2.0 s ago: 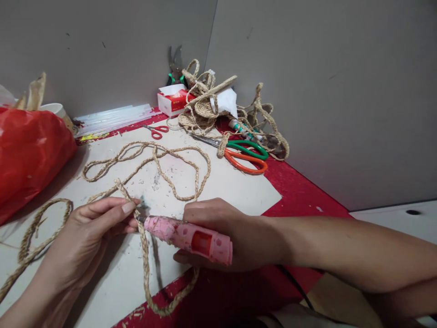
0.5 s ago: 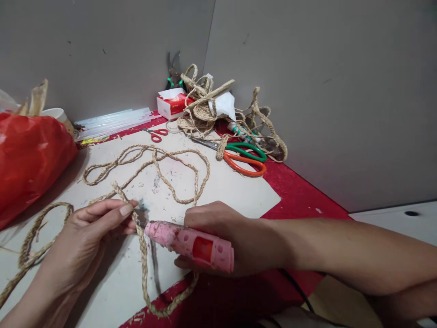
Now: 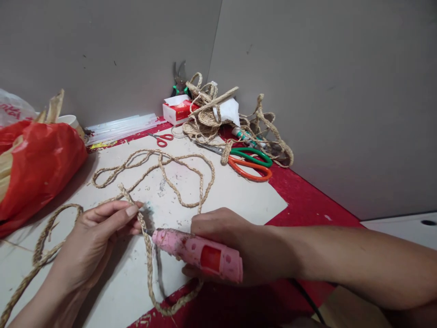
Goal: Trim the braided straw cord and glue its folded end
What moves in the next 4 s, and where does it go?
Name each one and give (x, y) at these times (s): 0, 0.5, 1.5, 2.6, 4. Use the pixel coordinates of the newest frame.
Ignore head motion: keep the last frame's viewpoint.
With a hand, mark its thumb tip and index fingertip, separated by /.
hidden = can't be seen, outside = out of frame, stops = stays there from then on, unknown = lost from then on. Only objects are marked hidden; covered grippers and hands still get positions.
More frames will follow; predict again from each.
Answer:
pink hot glue gun: (197, 252) (196, 259) (302, 242) stops

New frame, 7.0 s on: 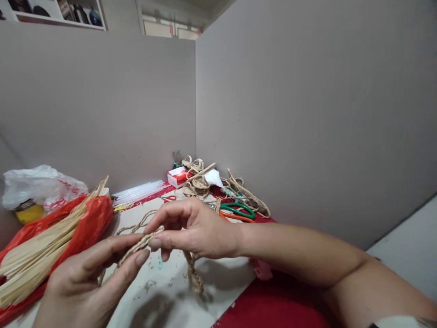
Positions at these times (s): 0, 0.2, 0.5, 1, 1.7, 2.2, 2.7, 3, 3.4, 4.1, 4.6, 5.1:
long braided straw cord: (147, 242) (142, 244) (140, 249) (145, 215) (132, 227) (137, 238) (138, 248) (139, 228) (137, 224) (140, 229) (197, 285) (204, 284)
left hand: (138, 254)/(139, 239) (126, 245)/(129, 249) (119, 235)/(128, 246) (90, 218)/(95, 265) (128, 231)/(130, 226) (129, 231)/(126, 222) (134, 231)/(140, 237) (139, 233)/(143, 256) (137, 232)/(139, 248) (140, 236)/(146, 263) (202, 317)/(190, 323) (201, 317)/(188, 288)
right hand: (151, 250)/(148, 239) (151, 251)/(150, 247) (153, 257)/(151, 251) (152, 220)/(150, 212) (132, 244)/(139, 227) (141, 244)/(147, 243) (135, 233)/(129, 237) (136, 233)/(135, 230) (144, 225)/(121, 204) (144, 238)/(125, 227) (218, 273)/(166, 256) (237, 324)/(191, 295)

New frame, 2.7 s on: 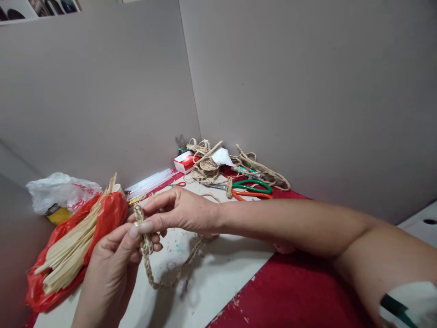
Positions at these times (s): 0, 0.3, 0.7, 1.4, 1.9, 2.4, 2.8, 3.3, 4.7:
long braided straw cord: (145, 241) (143, 222) (141, 219) (142, 224) (194, 280) (209, 273) (199, 251) (196, 283) (172, 271)
left hand: (139, 226)/(148, 230) (144, 228)/(152, 247) (142, 226)/(147, 240) (144, 231)/(154, 254) (200, 313)/(195, 312) (210, 303)/(196, 275) (200, 279)/(185, 258) (188, 277)/(185, 266) (177, 288)/(175, 250)
right hand: (139, 228)/(135, 231) (140, 228)/(139, 225) (143, 221)/(122, 202) (141, 235)/(128, 225) unknown

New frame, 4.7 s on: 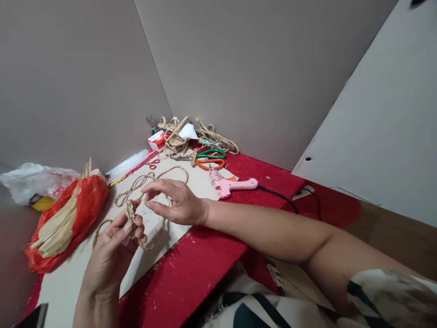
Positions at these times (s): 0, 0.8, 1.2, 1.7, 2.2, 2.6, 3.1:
long braided straw cord: (132, 217) (143, 209) (145, 210) (146, 208) (142, 209) (144, 203) (135, 201)
left hand: (134, 224)/(136, 205) (130, 212)/(125, 211) (139, 215)/(134, 220) (120, 212)/(116, 233) (131, 207)/(126, 203) (138, 197)/(134, 195) (132, 190)/(125, 191)
right hand: (148, 205)/(140, 198) (142, 198)/(154, 200) (140, 204)/(154, 204) (144, 197)/(163, 208) (142, 201)/(158, 206) (148, 201)/(157, 205) (139, 216)/(141, 212)

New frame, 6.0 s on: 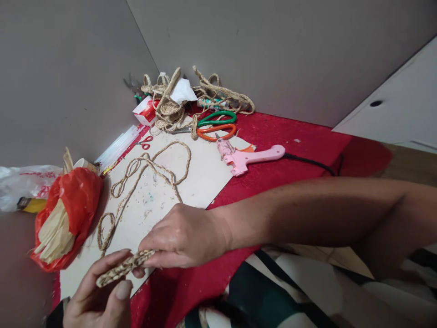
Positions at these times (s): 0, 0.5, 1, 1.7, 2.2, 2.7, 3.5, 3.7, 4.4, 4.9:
pink hot glue gun: (244, 158) (244, 158) (244, 158) (244, 158) (234, 157) (207, 171) (142, 206) (149, 207) (139, 178) (143, 112)
long braided straw cord: (133, 262) (136, 258) (132, 249) (117, 244) (108, 240) (97, 258) (102, 250) (115, 239) (134, 216) (115, 217)
left hand: (127, 266)/(119, 257) (130, 257)/(130, 262) (120, 253)/(121, 247) unknown
right hand: (144, 267)/(140, 256) (147, 263)/(149, 252) (145, 257)/(140, 245) (146, 243)/(140, 225) (264, 159)/(245, 153) unknown

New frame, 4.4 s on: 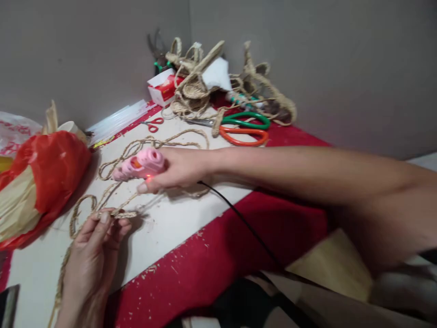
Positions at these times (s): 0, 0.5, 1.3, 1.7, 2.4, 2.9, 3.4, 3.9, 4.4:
pink hot glue gun: (139, 166) (168, 73) (157, 200) (158, 201) (158, 200) (159, 198) stops
long braided straw cord: (122, 212) (95, 211) (126, 218) (125, 220) (122, 220) (120, 220) (119, 222) (117, 221) (115, 220)
left hand: (108, 215)/(108, 216) (86, 222)/(84, 222) (111, 220)/(113, 216) (113, 222)/(114, 218) (112, 220)/(113, 219) (111, 221)/(110, 220) (108, 222)/(106, 219) (102, 223)/(99, 220) (95, 224)/(93, 220)
right hand: (139, 197)/(149, 191) (169, 103)/(181, 98) (161, 229)/(181, 211) (161, 225)/(181, 210) (160, 223)/(183, 207) (160, 222)/(185, 206) (160, 222)/(185, 204) (158, 220)/(171, 221) (156, 217)/(172, 217)

